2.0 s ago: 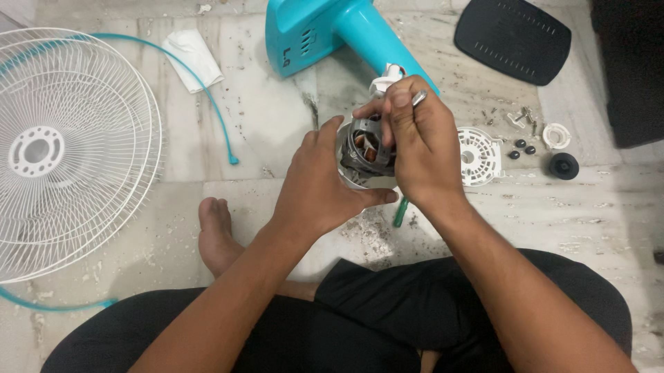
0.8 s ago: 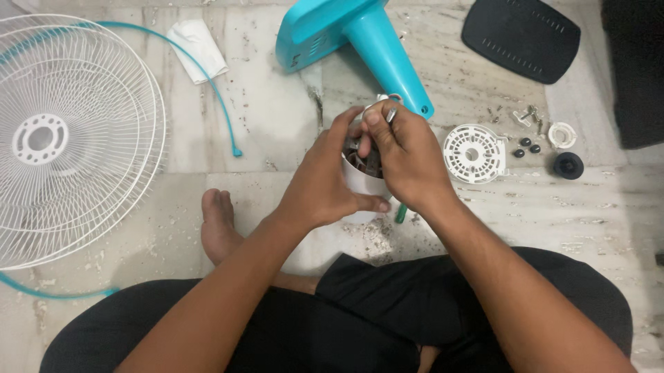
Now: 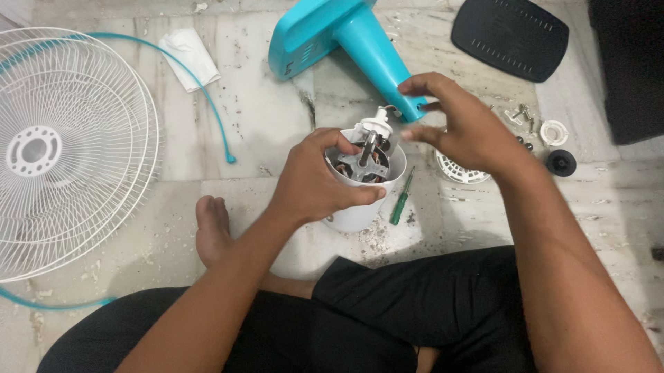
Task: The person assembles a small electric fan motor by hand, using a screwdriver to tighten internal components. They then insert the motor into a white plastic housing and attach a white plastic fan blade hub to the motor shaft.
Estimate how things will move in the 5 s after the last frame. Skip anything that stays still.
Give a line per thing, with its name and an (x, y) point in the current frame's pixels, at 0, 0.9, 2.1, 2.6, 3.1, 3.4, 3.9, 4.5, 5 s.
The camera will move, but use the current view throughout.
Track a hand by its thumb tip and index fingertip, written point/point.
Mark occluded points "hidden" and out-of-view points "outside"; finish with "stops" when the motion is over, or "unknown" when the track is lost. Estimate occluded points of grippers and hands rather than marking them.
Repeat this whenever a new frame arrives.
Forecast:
metal fan motor with shaft: (363, 163) (353, 173) (396, 146) (428, 124) (406, 137) (429, 125) (408, 130) (369, 140) (373, 138)
white plastic motor housing: (359, 193) (348, 185) (359, 166) (366, 138) (352, 131) (365, 131) (349, 134) (323, 128) (317, 131)
left hand: (377, 195)/(353, 164) (340, 205)/(348, 125) (341, 192)/(324, 160) (336, 131)/(325, 113) (320, 113)/(316, 111) (338, 132)/(313, 99) (308, 101)/(318, 106) (276, 92)/(296, 98) (273, 101)/(303, 104)
right hand: (413, 139)/(394, 95) (403, 162)/(385, 141) (388, 125)/(381, 135) (432, 95)/(412, 112) (439, 92)/(416, 115) (442, 99)/(421, 113) (398, 135)/(389, 126) (391, 130)/(379, 131) (387, 142)/(383, 130)

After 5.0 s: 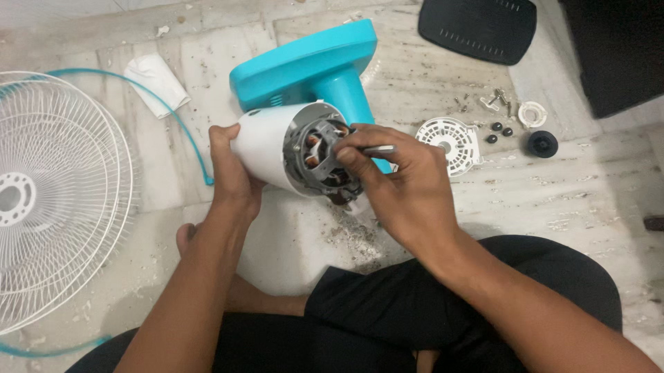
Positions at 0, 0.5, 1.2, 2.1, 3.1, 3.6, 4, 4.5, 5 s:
metal fan motor with shaft: (326, 155) (318, 166) (310, 170) (306, 172) (284, 193) (298, 191) (307, 188) (283, 166) (287, 161)
white plastic motor housing: (282, 147) (292, 157) (295, 154) (312, 165) (293, 178) (308, 178) (313, 174) (283, 169) (284, 166)
left hand: (230, 126)/(265, 122) (248, 128)/(285, 126) (242, 114)/(287, 120) (270, 133)/(298, 139) (296, 180)/(291, 151) (299, 209)/(284, 187) (308, 202)/(310, 187) (273, 158)/(270, 158) (274, 152)/(274, 154)
right hand: (339, 158)/(335, 146) (330, 171)/(326, 159) (328, 190)/(325, 174) (333, 176)/(327, 165) (302, 202)/(301, 170) (364, 214)/(354, 154) (356, 225)/(348, 160) (354, 179)/(343, 154) (342, 171)/(339, 152)

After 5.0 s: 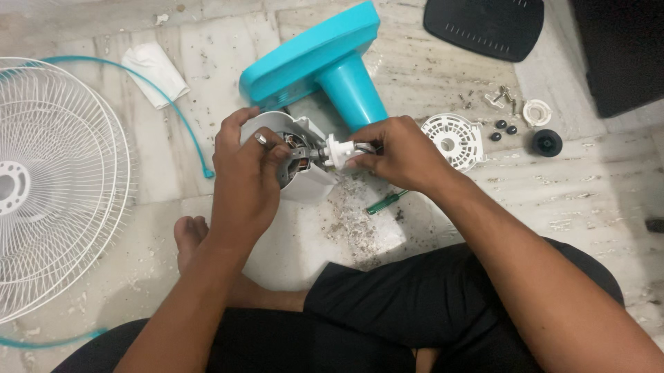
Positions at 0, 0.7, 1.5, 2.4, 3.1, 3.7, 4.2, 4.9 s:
metal fan motor with shaft: (295, 155) (286, 154) (279, 157) (248, 144) stops
white plastic motor housing: (290, 161) (283, 150) (285, 150) (279, 159) (271, 144) (265, 129) (264, 170) (280, 187)
round white slotted motor cover: (450, 143) (450, 143) (441, 143) (268, 162) (281, 152) (284, 160) (283, 148) (268, 147)
left hand: (280, 146)/(281, 148) (274, 138)/(269, 130) (298, 160)/(285, 141) (240, 145)/(242, 136) (270, 158)/(253, 140) (269, 167)/(249, 139) (237, 147)/(244, 138) (239, 146)/(232, 131)
right hand: (349, 167)/(346, 148) (339, 164)/(339, 143) (446, 150)/(460, 115) (320, 191)/(285, 163) (320, 194)/(319, 179) (317, 196)/(306, 174) (307, 192)/(302, 160) (288, 189)/(263, 159)

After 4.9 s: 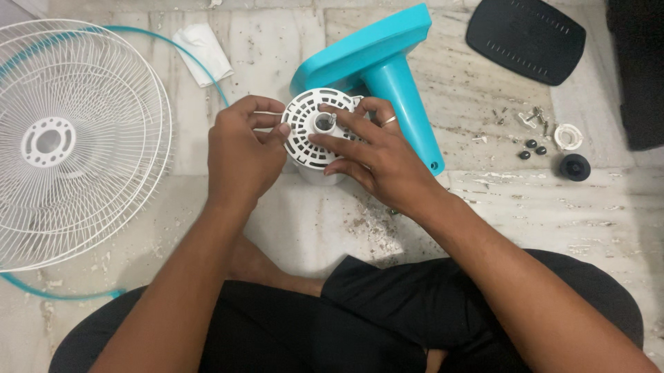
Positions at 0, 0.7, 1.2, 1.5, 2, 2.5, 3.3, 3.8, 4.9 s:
metal fan motor with shaft: (325, 122) (325, 122) (325, 122) (325, 122) (348, 119) (340, 129) (348, 115) stops
white plastic motor housing: (320, 171) (321, 169) (323, 164) (327, 168) (341, 165) (344, 172) (339, 168) (337, 165) (333, 154)
round white slotted motor cover: (323, 128) (322, 121) (331, 118) (339, 121) (357, 121) (351, 130) (362, 129) stops
left hand: (286, 127)/(281, 112) (296, 131)/(295, 126) (305, 128)/(296, 127) (318, 150)/(291, 104) (326, 137)/(326, 117) (323, 151)/(318, 136) (324, 119)/(314, 125) (335, 135)/(321, 135) (337, 140)/(322, 127)
right hand: (327, 174)/(309, 142) (326, 171)/(311, 135) (323, 175)/(312, 128) (347, 176)/(330, 140) (341, 173)/(387, 94) (362, 158)/(389, 102) (377, 148)/(397, 119) (373, 158)/(396, 114) (372, 134)/(380, 114)

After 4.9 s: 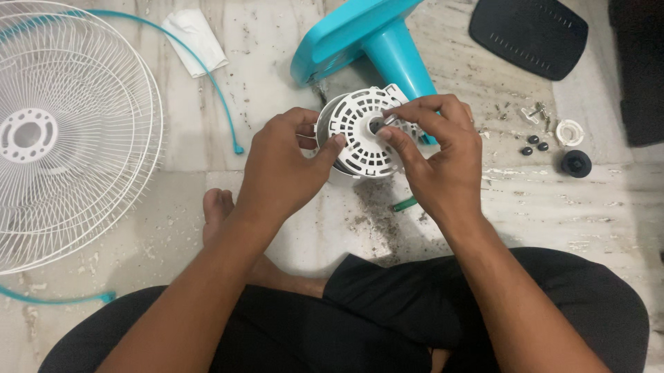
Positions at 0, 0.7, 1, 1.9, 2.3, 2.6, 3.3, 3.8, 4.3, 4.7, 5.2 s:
metal fan motor with shaft: (379, 125) (362, 136) (362, 136) (366, 144) (381, 136) (384, 141) (383, 142) (386, 138) (390, 135) stops
white plastic motor housing: (337, 155) (349, 166) (358, 169) (358, 177) (359, 186) (362, 190) (357, 184) (361, 185) (361, 178) stops
round white slotted motor cover: (371, 132) (359, 137) (363, 139) (364, 147) (375, 143) (378, 147) (378, 149) (378, 147) (382, 143) stops
left hand: (343, 141)/(325, 127) (379, 189)/(338, 101) (378, 190)/(333, 97) (378, 197)/(343, 96) (383, 171)/(357, 121) (378, 175)/(360, 117) (395, 210)/(359, 117) (390, 219)/(357, 103) (389, 196)/(356, 94) (387, 195)/(368, 96) (348, 147)/(358, 91)
right hand: (380, 136)/(390, 114) (360, 133)/(374, 125) (367, 129)/(376, 126) (368, 127)/(382, 127) (394, 112)/(404, 116) (387, 116)/(402, 120) (397, 119)/(407, 125) (406, 114)/(415, 123) stops

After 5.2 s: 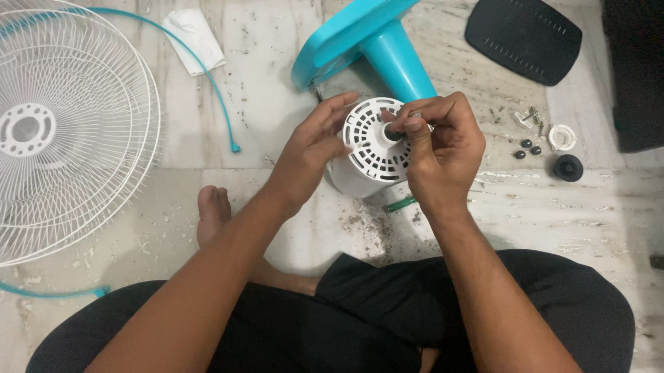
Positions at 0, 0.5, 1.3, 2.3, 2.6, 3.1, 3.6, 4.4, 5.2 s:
metal fan motor with shaft: (394, 132) (393, 135) (386, 138) (386, 139) (387, 130) (374, 129) (371, 133) (375, 131) (378, 133)
round white slotted motor cover: (384, 139) (383, 143) (377, 146) (376, 148) (375, 138) (370, 136) (370, 137) (371, 137) (375, 138)
left hand: (349, 146)/(360, 91) (356, 147)/(376, 99) (347, 144)/(370, 100) (352, 143)/(372, 106) (353, 120)/(366, 107) (342, 117)/(343, 113) (340, 116)/(340, 109) (356, 154)/(352, 112) (355, 150)/(352, 110)
right hand: (407, 112)/(415, 120) (410, 114)/(419, 126) (400, 117)/(409, 126) (394, 118)/(401, 128) (387, 116)/(399, 128) (368, 141)/(392, 113) (347, 184)/(394, 101) (373, 194)/(399, 102) (392, 189)/(403, 108)

